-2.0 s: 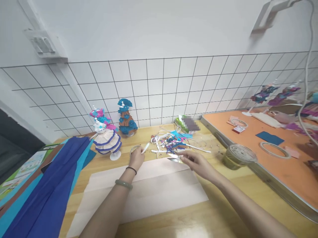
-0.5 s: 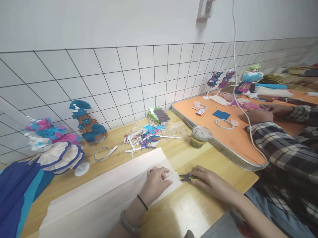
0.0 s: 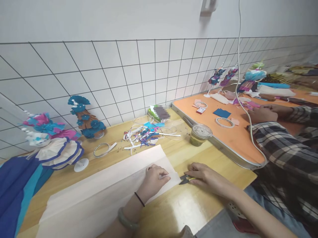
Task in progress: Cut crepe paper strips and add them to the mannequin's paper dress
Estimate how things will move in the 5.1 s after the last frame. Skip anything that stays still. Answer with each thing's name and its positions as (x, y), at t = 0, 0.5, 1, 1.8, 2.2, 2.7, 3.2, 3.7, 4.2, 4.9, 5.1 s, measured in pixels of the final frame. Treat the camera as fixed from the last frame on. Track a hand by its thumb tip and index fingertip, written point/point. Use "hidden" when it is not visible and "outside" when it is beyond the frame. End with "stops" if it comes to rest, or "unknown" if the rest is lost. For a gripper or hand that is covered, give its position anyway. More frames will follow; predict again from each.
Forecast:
small scissors: (186, 178) (185, 180) (184, 180) (182, 182) (182, 182) (183, 182) stops
right hand: (190, 181)/(184, 177) (188, 183)/(182, 178) (188, 183)/(182, 178) (186, 184)/(181, 180) (187, 184)/(182, 180) (187, 184)/(182, 182) (185, 186)/(180, 181) stops

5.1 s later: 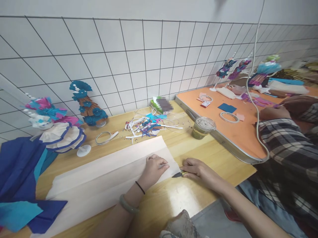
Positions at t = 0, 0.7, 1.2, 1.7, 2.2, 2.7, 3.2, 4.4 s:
small scissors: (180, 173) (179, 175) (178, 175) (177, 175) (177, 176) (176, 177) (174, 177) (172, 178)
right hand: (184, 176)/(179, 172) (182, 176)/(181, 176) (180, 177)/(181, 177) (179, 177)/(181, 177) (180, 178)/(182, 179) (178, 178)/(181, 179) (177, 180)/(174, 178) (175, 181)/(172, 178)

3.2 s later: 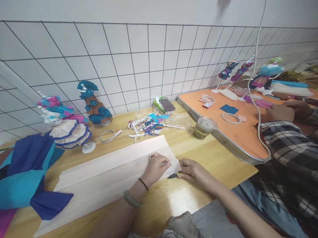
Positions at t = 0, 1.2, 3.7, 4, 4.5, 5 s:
small scissors: (176, 175) (174, 175) (170, 178) (169, 178) (165, 179) (164, 180)
left hand: (170, 164)/(171, 166) (170, 164)/(170, 166) (169, 162)/(169, 155) (156, 177)/(161, 173) (154, 179)/(160, 176) (155, 181)/(159, 176)
right hand: (179, 177)/(176, 175) (177, 177)/(174, 175) (172, 182)/(167, 177) (172, 182)/(167, 177) (168, 182)/(165, 179) (167, 182)/(163, 179)

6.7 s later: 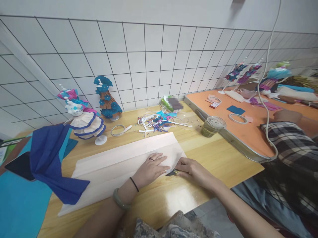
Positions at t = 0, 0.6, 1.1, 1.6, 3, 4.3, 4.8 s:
small scissors: (174, 173) (172, 173) (172, 173) (169, 174) (168, 175) (171, 173) (166, 174)
left hand: (166, 172)/(170, 169) (166, 172)/(170, 169) (166, 171)/(170, 168) (165, 171)/(170, 168) (165, 169)/(170, 168) (167, 165)/(172, 163) (156, 176)/(160, 170)
right hand: (177, 174)/(173, 173) (175, 176)/(171, 173) (175, 175)/(171, 174) (172, 176)/(167, 173) (171, 177)/(166, 174) (174, 176)/(169, 172) (169, 177)/(165, 175)

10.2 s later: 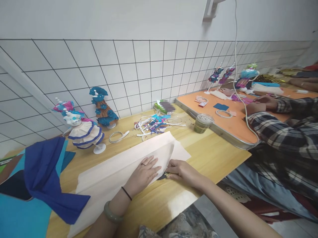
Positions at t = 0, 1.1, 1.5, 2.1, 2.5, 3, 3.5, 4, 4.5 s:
small scissors: (165, 175) (164, 177) (162, 178) (162, 178) (159, 179) (159, 179) (157, 180) stops
right hand: (168, 178)/(164, 175) (166, 179)/(161, 176) (164, 180)/(160, 177) (164, 181)/(162, 179) (162, 182)/(158, 179) (162, 182)/(159, 180) (159, 183)/(154, 178) (160, 183)/(157, 181) (158, 184)/(154, 180)

